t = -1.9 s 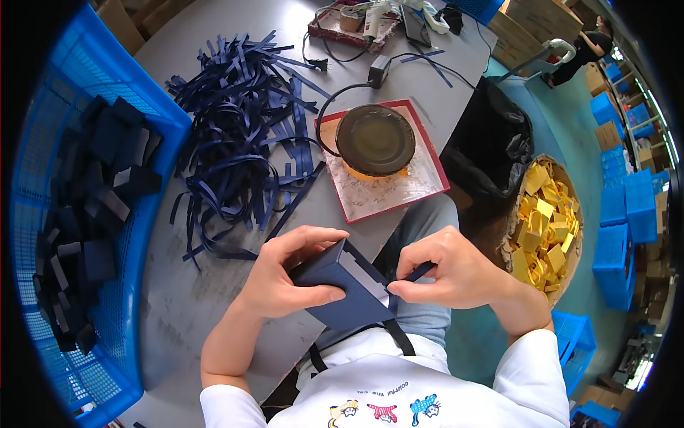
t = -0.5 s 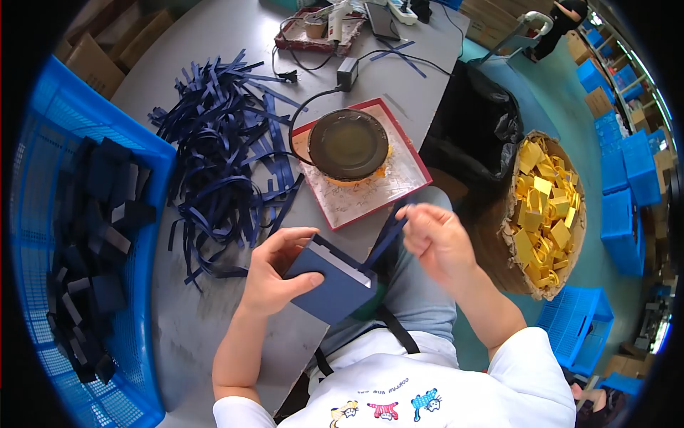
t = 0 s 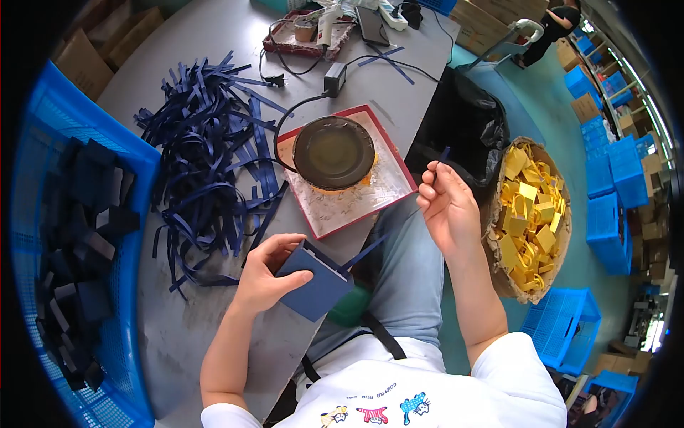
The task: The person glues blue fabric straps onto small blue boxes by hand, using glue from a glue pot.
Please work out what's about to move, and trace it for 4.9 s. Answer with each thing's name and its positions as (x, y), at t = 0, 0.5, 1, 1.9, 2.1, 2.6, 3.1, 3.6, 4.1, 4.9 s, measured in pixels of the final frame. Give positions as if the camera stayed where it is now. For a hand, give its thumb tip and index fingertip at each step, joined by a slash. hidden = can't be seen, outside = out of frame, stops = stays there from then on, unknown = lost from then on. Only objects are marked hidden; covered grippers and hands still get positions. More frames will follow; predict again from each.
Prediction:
small navy blue box: (314, 281) (324, 288) (323, 297) (321, 318) (321, 318) (323, 316) (321, 298) (309, 386) (304, 370) (374, 342)
navy fabric strap: (376, 244) (388, 233) (383, 236) (366, 276) (360, 278) (355, 278) (350, 223) (318, 408) (291, 362) (352, 345)
navy fabric strap: (200, 278) (200, 278) (200, 278) (200, 278) (200, 278) (200, 278) (200, 278) (200, 278) (215, 290) (383, 307)
left hand: (314, 275)/(307, 238) (326, 285)/(322, 248) unknown
right hand: (449, 165)/(436, 167) (383, 166)/(384, 180) (374, 165)/(378, 178) (348, 292)/(361, 288) (342, 292)/(354, 289) (343, 287)/(350, 277) (365, 312)/(372, 302) (316, 331)/(312, 328) (279, 291)/(276, 283) (372, 311)/(364, 301)

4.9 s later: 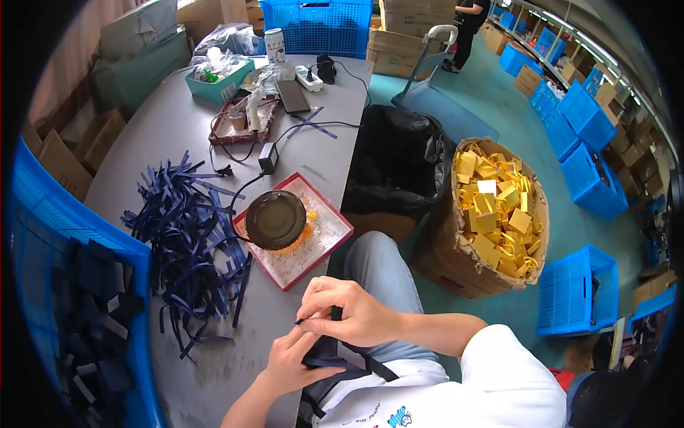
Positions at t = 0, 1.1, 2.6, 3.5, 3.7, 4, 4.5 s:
small navy blue box: (337, 357) (321, 349) (273, 336) (268, 339) (269, 334) (272, 333) (294, 342)
navy fabric strap: (318, 363) (302, 336) (246, 335) (239, 335) (240, 332) (240, 329) (264, 333)
navy fabric strap: (310, 318) (305, 264) (282, 305) (286, 305) (282, 304) (304, 306) (328, 320)
left hand: (345, 367)/(329, 327) (321, 343)/(322, 316) (270, 339)/(263, 305) (263, 338)/(256, 303) (261, 333)/(255, 300) (262, 329)/(254, 301) (286, 335)/(279, 308)
right hand: (311, 326)/(304, 319) (306, 225)/(310, 238) (304, 322)/(317, 320) (309, 306)/(303, 296) (336, 271)/(356, 288) (368, 304)/(365, 303) (431, 379)/(428, 371)

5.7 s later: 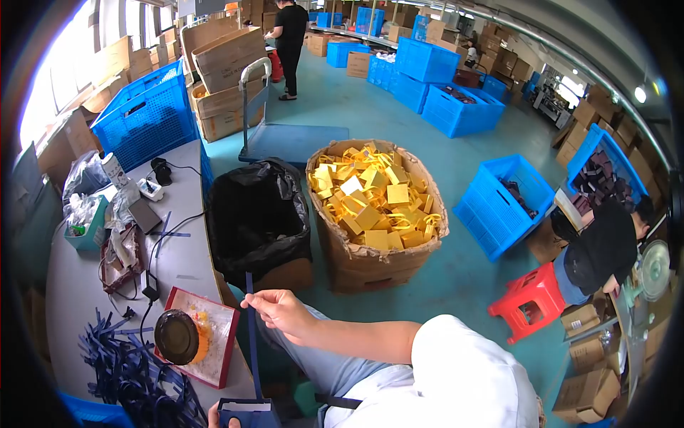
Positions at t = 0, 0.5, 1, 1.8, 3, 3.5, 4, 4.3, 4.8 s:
small navy blue box: (248, 414) (253, 412) (266, 419) (260, 418) outside (257, 424) (257, 422) (257, 422) outside
navy fabric strap: hidden hidden (245, 421) (243, 420) outside (237, 427) (238, 425) (236, 424) outside
navy fabric strap: (253, 340) (264, 364) (252, 359) (237, 366) (239, 404) (241, 368) (241, 368) (244, 367) (234, 392)
left hand: (237, 416)/(225, 402) (244, 415)/(232, 400) (259, 415)/(245, 398) (254, 414)/(243, 397) outside/(231, 409) (250, 423)/(237, 403) (250, 418)/(238, 401) (248, 418)/(237, 401) outside/(235, 407)
right hand: (252, 297)/(246, 306) (236, 302)/(230, 311) (213, 333)/(215, 341) (194, 335)/(205, 344) (220, 388)/(234, 390) (199, 335)/(210, 344) (196, 338)/(206, 345) (203, 340)/(215, 346) (234, 407)/(243, 402)

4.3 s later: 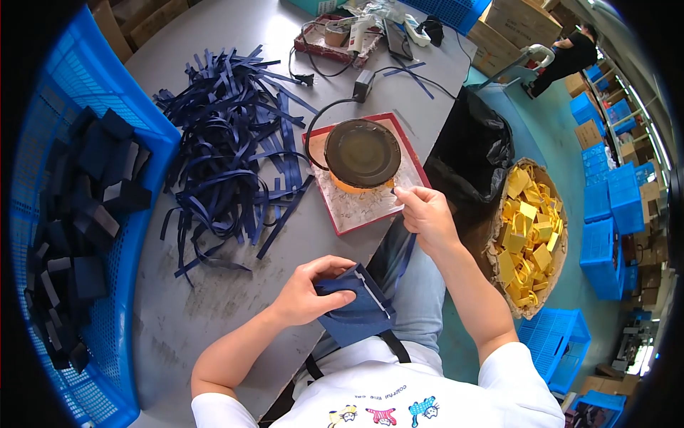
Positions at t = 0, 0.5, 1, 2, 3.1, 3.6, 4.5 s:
small navy blue box: (355, 306) (356, 318) (360, 323) (332, 325) (298, 358) outside hidden
navy fabric strap: (326, 286) (322, 298) (325, 305) (293, 312) (256, 350) hidden hidden
navy fabric strap: (408, 250) (404, 274) (393, 281) (379, 265) (314, 287) hidden hidden
left hand: (354, 296)/(357, 268) (353, 311)/(359, 275) (355, 321)/(361, 280) (328, 322)/(328, 280) (287, 353)/(276, 315) outside (100, 302)/(83, 307)
right hand: (401, 188)/(405, 204) (385, 285)/(395, 288) (381, 291)/(390, 290) (391, 246)/(387, 256) (379, 262)/(358, 257) (301, 289)/(284, 281) (290, 281)/(280, 278)

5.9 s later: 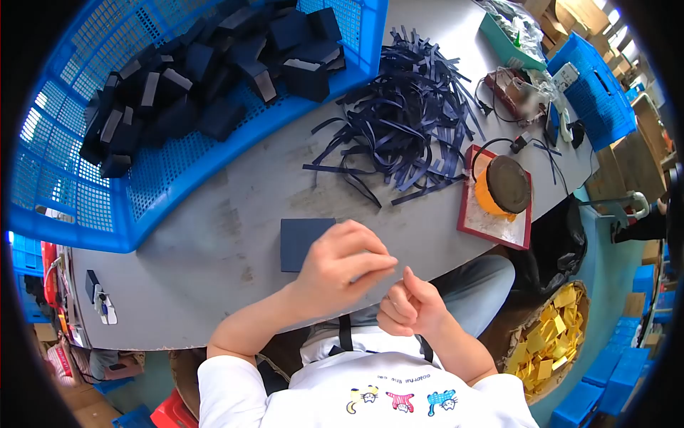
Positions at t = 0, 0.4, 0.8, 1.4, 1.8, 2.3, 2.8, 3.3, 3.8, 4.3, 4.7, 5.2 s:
small navy blue box: (307, 244) (307, 244) (307, 244) (307, 244) (307, 244) (307, 244) (307, 244) (307, 244) (307, 244) (323, 261) (340, 322) (406, 287)
navy fabric strap: (355, 180) (355, 180) (355, 180) (355, 180) (355, 180) (355, 180) (355, 180) (355, 180) (352, 173) (371, 192) (380, 197) (425, 232)
left hand: (384, 267)/(390, 259) (398, 277)/(407, 269) (383, 249)/(377, 255) (417, 276)/(422, 271) (404, 294)/(402, 292) (413, 302)/(421, 295) (138, 235)/(150, 255) (299, 346)/(300, 344) (271, 320)/(270, 307) (334, 272)/(316, 232) (332, 314)/(338, 272) (415, 288)/(441, 236)
right hand: (412, 266)/(420, 314) (411, 263)/(412, 314) (427, 267)/(423, 330) (428, 271)/(417, 336) (453, 263)/(439, 333) (448, 257)/(444, 320) (497, 255)/(470, 295) (456, 241)/(459, 240) (379, 200)/(366, 192) (400, 214)/(392, 207) (395, 212)/(396, 215) (433, 244)/(433, 242)

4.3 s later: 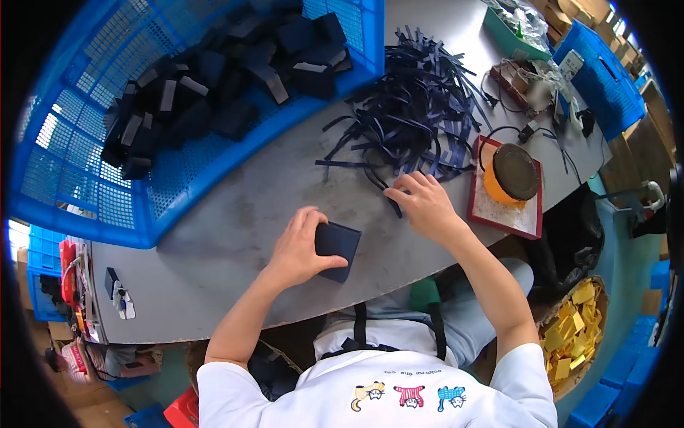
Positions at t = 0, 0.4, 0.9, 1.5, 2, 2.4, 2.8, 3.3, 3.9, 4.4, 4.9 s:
small navy blue box: (335, 250) (348, 307) (411, 267) (397, 205) (409, 219) (463, 285) (463, 287) (468, 279) (468, 242) (469, 247) (466, 249)
navy fabric strap: (381, 184) (386, 186) (433, 215) (488, 225) (516, 256) (531, 239) (528, 232) (536, 229) (541, 247) (518, 260) (507, 263)
navy fabric strap: hidden hidden (397, 234) (400, 159) (443, 163) stops
left hand: (344, 259)/(327, 221) (339, 297)/(346, 257) (417, 268)/(441, 216) (403, 202)/(403, 150) (403, 230)/(417, 192) (448, 284)/(483, 266) (445, 286)/(483, 268) (456, 282)/(486, 253) (475, 230)/(485, 211) (473, 243)/(489, 215) (472, 245)/(488, 218)
right hand: (408, 203)/(400, 196) (400, 199)/(402, 202) (437, 227)/(437, 225) (524, 227)/(519, 228) (538, 233)/(529, 238) (550, 200)/(544, 213) (542, 193)/(541, 206) (541, 199)/(541, 211) (520, 256)/(523, 264) (500, 266)/(501, 273) (495, 271)/(501, 265)

